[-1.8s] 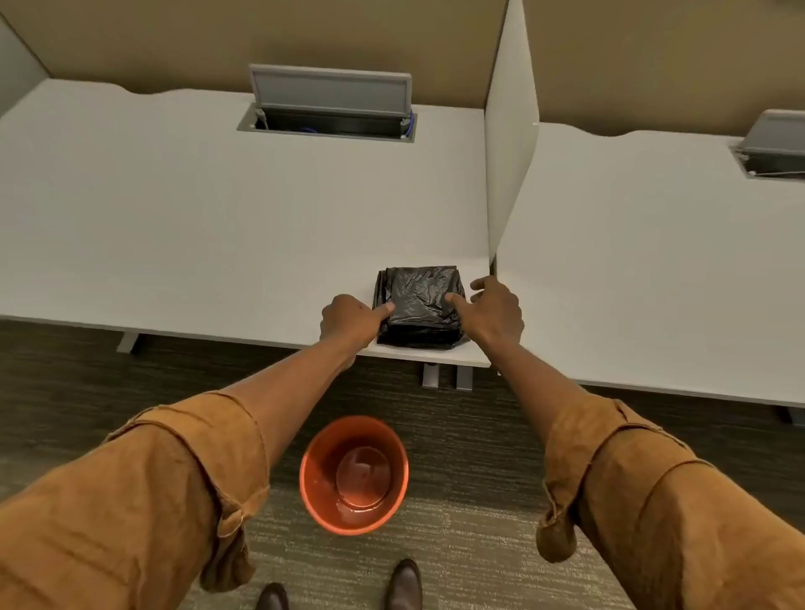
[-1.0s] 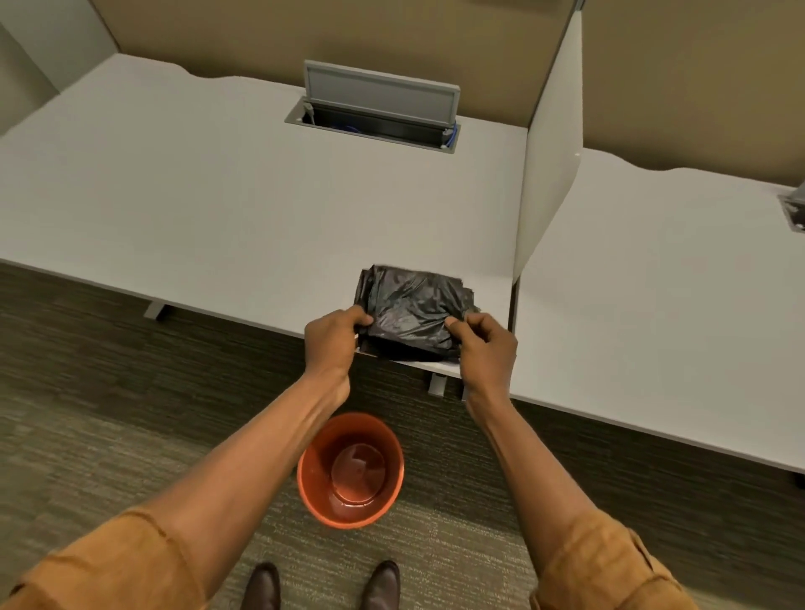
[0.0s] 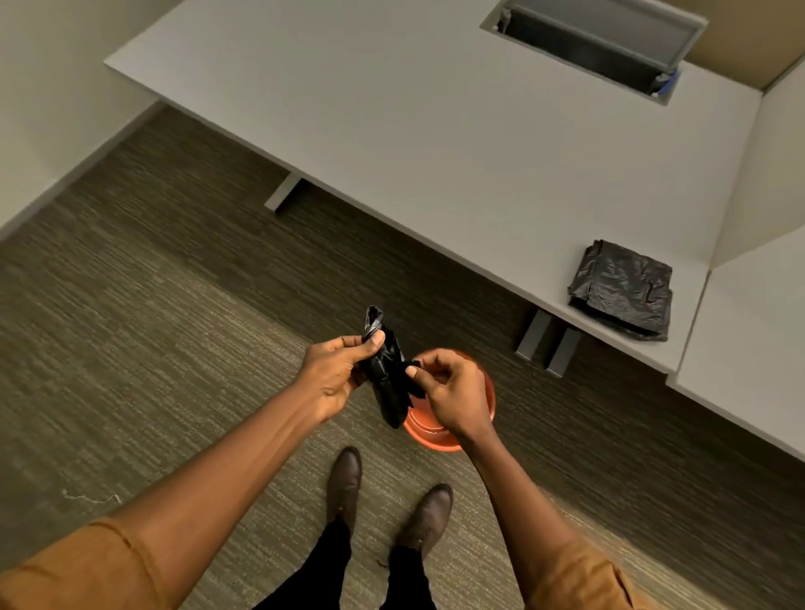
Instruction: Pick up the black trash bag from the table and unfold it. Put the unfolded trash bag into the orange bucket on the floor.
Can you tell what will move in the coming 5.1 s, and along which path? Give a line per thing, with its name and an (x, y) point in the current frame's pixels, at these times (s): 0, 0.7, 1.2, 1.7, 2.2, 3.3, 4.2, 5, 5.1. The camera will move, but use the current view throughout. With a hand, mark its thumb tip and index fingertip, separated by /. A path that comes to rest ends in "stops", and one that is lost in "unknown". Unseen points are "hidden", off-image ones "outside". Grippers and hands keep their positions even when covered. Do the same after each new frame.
black trash bag: (389, 371) (349, 416) (344, 444) (337, 423) (353, 413) (349, 416) (356, 431) (367, 394) (365, 393)
left hand: (383, 342)/(376, 342) (343, 387)/(348, 399) (339, 408)/(326, 402) (321, 362)/(356, 402) (251, 412)/(267, 394) (250, 362)/(241, 413) (278, 319)/(269, 355) (248, 325)/(253, 353) (250, 328)/(261, 343)
right hand: (412, 368)/(414, 367) (345, 441)/(366, 405) (404, 411)/(401, 410) (350, 431)/(349, 410) (408, 388)/(413, 404) (484, 410)/(496, 406) (477, 427)/(473, 409) (490, 414)/(487, 415) (494, 423)/(493, 423)

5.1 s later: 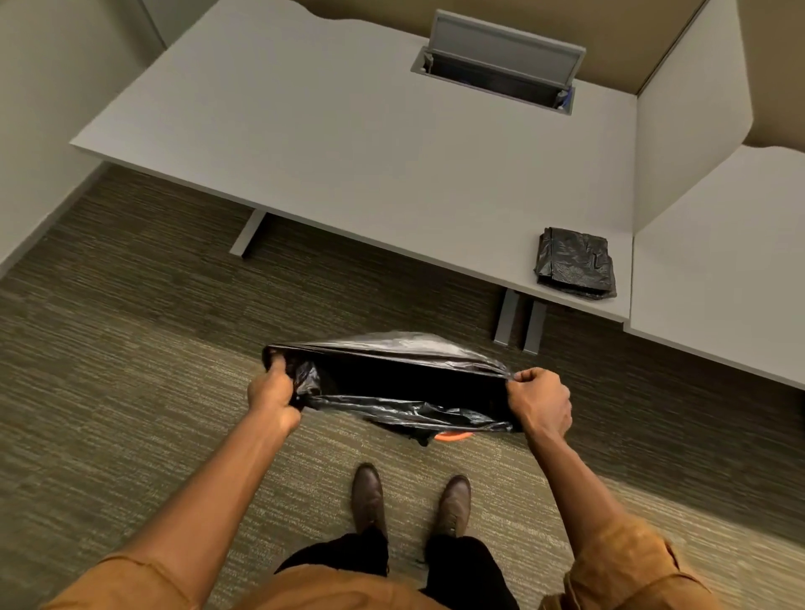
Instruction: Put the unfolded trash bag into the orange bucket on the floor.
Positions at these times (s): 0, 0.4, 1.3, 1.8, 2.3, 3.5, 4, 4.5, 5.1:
black trash bag: (400, 385) (431, 380) (483, 378) (457, 399) (436, 412) (449, 398) stops
left hand: (287, 354)/(298, 365) (321, 366)/(323, 399) (406, 368)/(423, 370) (388, 382)/(404, 400) (380, 396)/(391, 402) (398, 367)/(396, 366) (403, 356)/(405, 354) (412, 354)/(410, 358) (390, 372)/(388, 382)
right hand: (508, 385)/(507, 386) (535, 409)/(544, 403) (558, 364)/(542, 364) (515, 396)/(508, 400) (496, 429)/(489, 425) (493, 381)/(490, 376) (479, 360)/(477, 355) (476, 359)/(475, 359) (485, 373)/(479, 377)

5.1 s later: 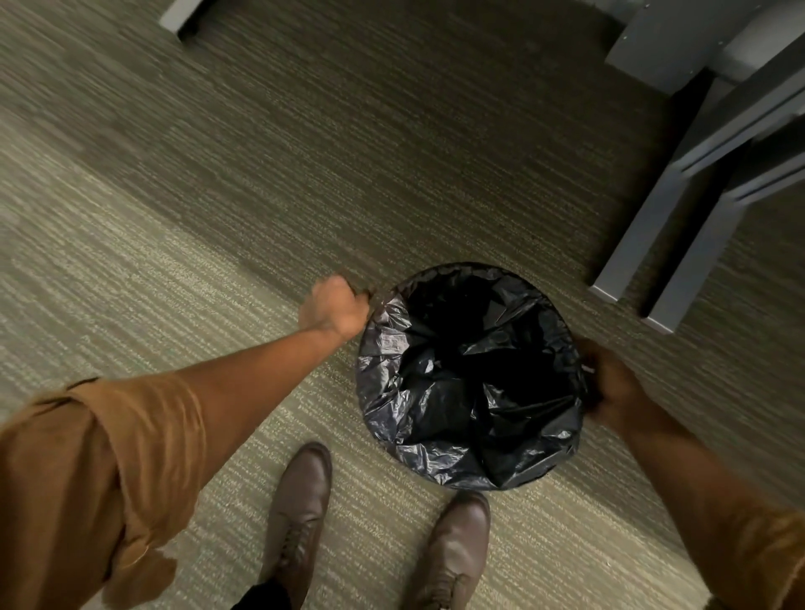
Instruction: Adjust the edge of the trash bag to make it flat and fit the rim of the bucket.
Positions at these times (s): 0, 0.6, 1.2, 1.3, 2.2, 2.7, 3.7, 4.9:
left hand: (359, 293)/(351, 313) (465, 459)/(423, 404) (441, 448)/(411, 412) (433, 433)/(416, 407) (380, 389)/(370, 390) (404, 409)/(394, 438) (435, 422)/(418, 368) (470, 464)/(439, 426)
right hand: (567, 347)/(550, 351) (472, 408)/(470, 364) (483, 384)/(499, 373) (499, 379)/(509, 370) (490, 450)/(502, 452) (553, 424)/(576, 447) (460, 422)/(472, 394) (437, 343)/(437, 335)

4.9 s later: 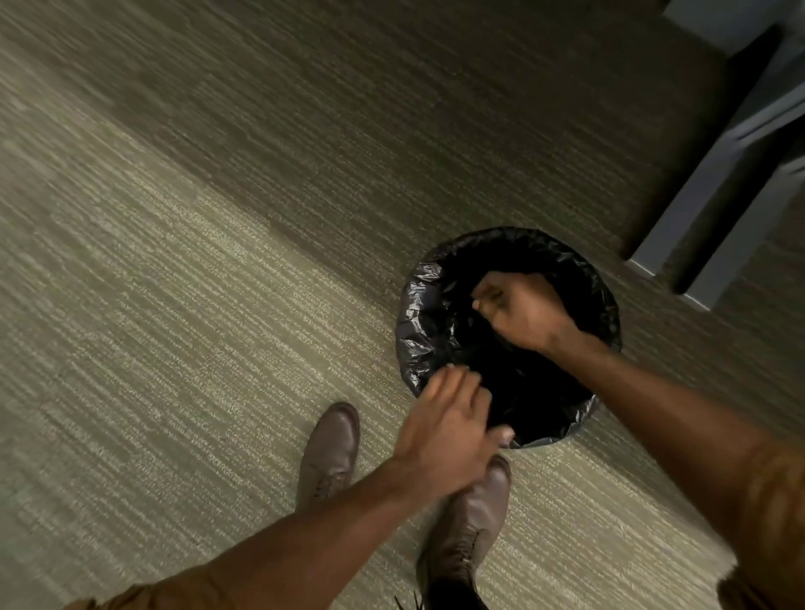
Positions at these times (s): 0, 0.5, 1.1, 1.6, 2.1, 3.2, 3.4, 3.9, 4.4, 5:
left hand: (506, 427)/(474, 390) (410, 351)/(401, 347) (444, 383)/(435, 404) (448, 380)/(443, 388) (429, 367)/(415, 360) (417, 340)/(422, 324) (427, 322)/(416, 326) (449, 390)/(419, 373) (430, 358)/(413, 334) (412, 351)/(412, 338)
right hand: (476, 310)/(475, 302) (573, 381)/(608, 392) (539, 386)/(530, 387) (538, 416)/(519, 408) (504, 417)/(510, 404) (586, 371)/(568, 363) (625, 361)/(609, 375) (590, 337)/(593, 338) (593, 362)/(601, 360) (587, 375)/(604, 371)

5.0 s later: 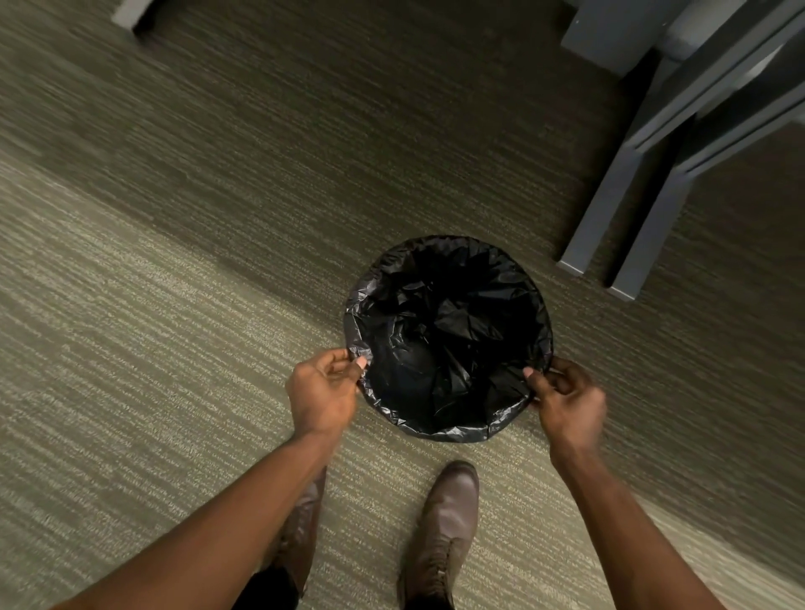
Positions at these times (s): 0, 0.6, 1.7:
black trash bag: (448, 337) (507, 255) (541, 232)
orange bucket: (448, 337) (508, 257) (541, 237)
left hand: (359, 368)/(357, 355) (414, 274)/(410, 269) (467, 212)/(442, 238)
right hand: (524, 370)/(541, 365) (586, 294)/(597, 294) (610, 263)/(627, 271)

